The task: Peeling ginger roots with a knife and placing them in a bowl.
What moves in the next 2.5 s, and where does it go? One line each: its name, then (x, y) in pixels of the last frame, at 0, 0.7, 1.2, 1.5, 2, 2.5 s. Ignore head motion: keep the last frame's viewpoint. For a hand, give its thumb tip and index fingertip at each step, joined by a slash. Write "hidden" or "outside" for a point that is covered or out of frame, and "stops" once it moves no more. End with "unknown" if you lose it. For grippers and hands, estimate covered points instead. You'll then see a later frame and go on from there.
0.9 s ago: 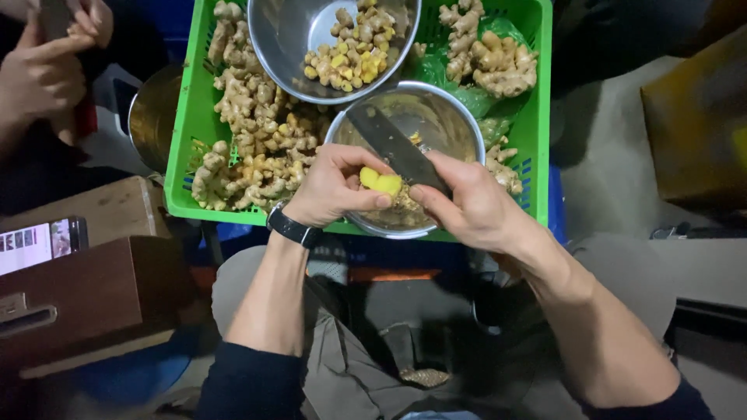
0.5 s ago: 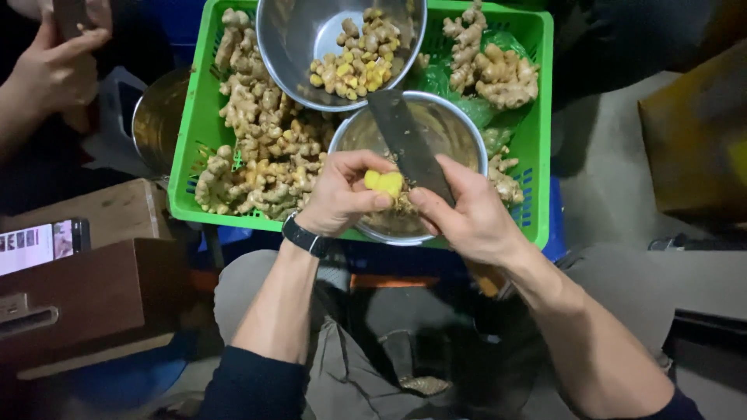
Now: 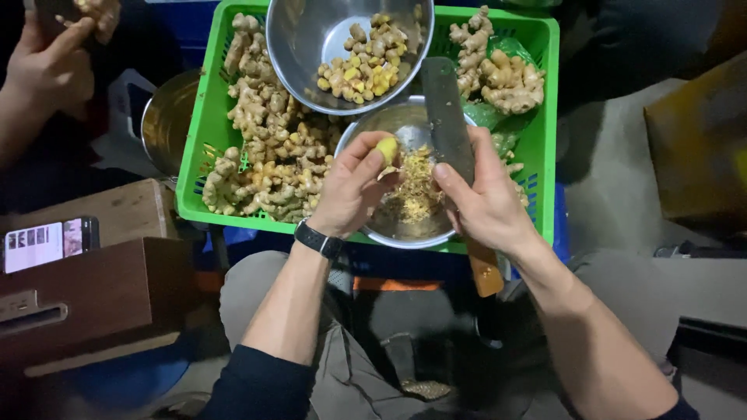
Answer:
cleaver knife with wooden handle: (459, 166) (439, 178) (441, 180) (446, 176) (434, 179) (432, 185)
small peeled yellow ginger piece: (385, 152) (401, 163) (401, 161) (406, 164) (398, 159) (395, 162)
left hand: (381, 152)/(391, 137) (399, 155)/(412, 149) (400, 163)/(407, 150) (400, 160)/(411, 150) (388, 147)/(409, 140) (385, 152)/(405, 142)
right hand: (443, 168)/(440, 154) (422, 174)/(416, 160) (426, 182)/(420, 163) (430, 180)/(427, 158) (418, 173)/(411, 150) (416, 181)/(410, 155)

